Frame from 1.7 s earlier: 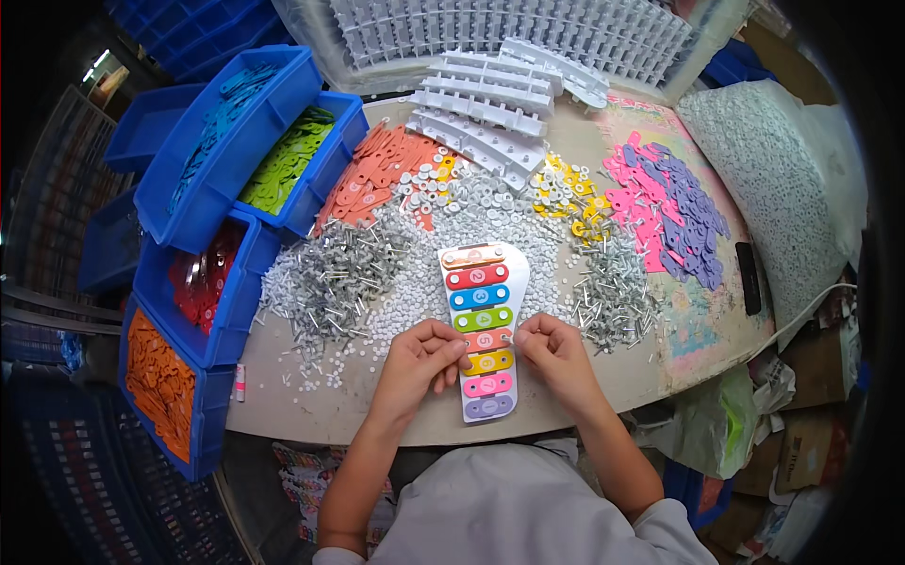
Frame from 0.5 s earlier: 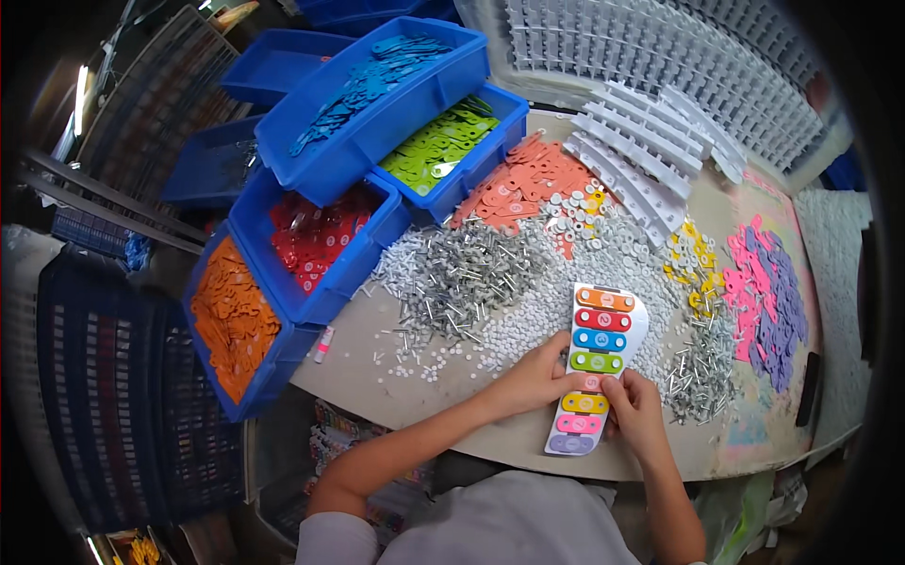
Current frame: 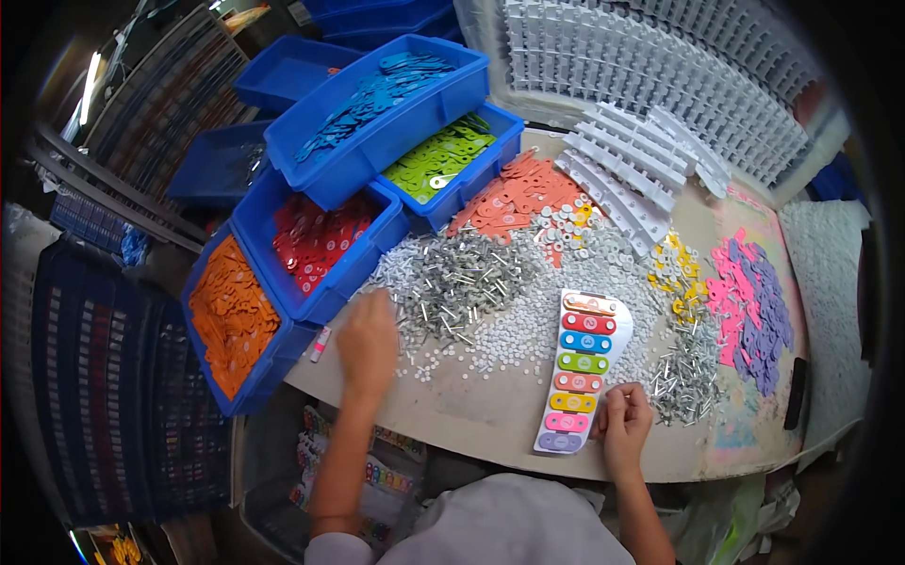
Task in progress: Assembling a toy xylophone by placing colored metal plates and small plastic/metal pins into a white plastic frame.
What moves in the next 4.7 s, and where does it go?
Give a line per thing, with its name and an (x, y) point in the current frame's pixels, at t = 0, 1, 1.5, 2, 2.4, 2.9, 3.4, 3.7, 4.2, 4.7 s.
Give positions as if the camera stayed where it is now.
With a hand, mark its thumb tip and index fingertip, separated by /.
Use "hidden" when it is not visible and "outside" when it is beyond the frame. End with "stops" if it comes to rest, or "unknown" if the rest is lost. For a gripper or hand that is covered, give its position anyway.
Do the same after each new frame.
left hand: (393, 308)/(393, 296) (361, 305)/(358, 304) (487, 376)/(486, 370) (543, 400)/(547, 395) (551, 396)/(546, 372) (568, 402)/(560, 368) (561, 401)/(553, 363) (412, 298)/(410, 293) (378, 293)/(382, 287) (393, 311)/(394, 309)
right hand: (615, 388)/(608, 400) (712, 358)/(712, 357) (688, 374)/(688, 373) (590, 405)/(586, 404) (583, 402)/(594, 404) (586, 403)/(593, 399) (593, 398)/(595, 394) (620, 392)/(618, 390) (682, 375)/(682, 371) (713, 360)/(716, 357)

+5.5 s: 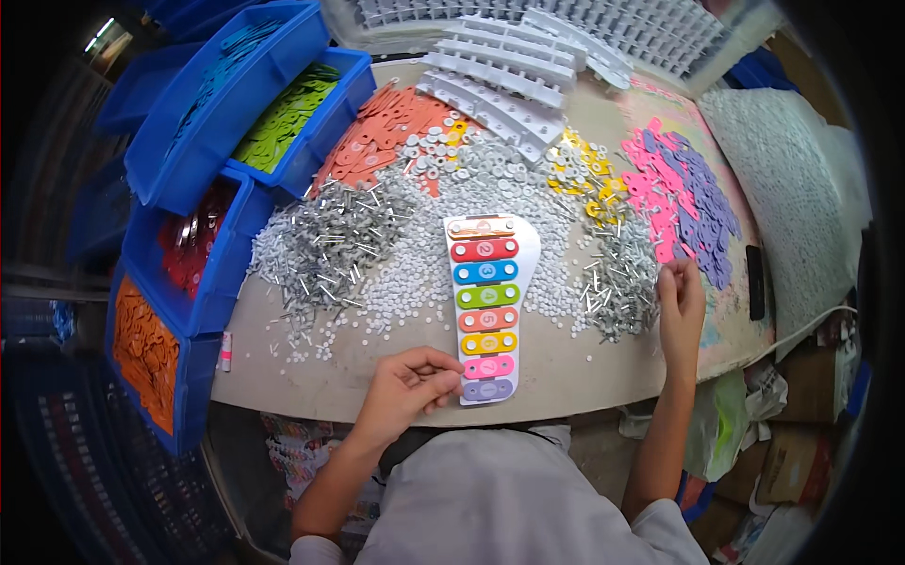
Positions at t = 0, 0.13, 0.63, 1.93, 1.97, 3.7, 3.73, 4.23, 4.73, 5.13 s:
white-headed pin: hidden hidden hidden hidden hidden hidden hidden (524, 379) (507, 388) hidden
left hand: (452, 374)/(456, 366) (458, 374)/(463, 369) (473, 369)/(456, 334) (494, 355)/(485, 318) (494, 353)/(484, 314) (454, 405)/(457, 396) (457, 405)/(460, 395) (474, 394)/(469, 380) (484, 389)/(458, 346) (486, 388)/(463, 346)
right hand: (658, 272)/(656, 275) (598, 323)/(596, 324) (516, 367)/(518, 370) (512, 352)/(510, 357) (512, 351)/(510, 357) (662, 270)/(666, 265) (664, 269)/(667, 263) (538, 381)/(540, 376) (510, 392)/(514, 390) (510, 385)/(519, 376)

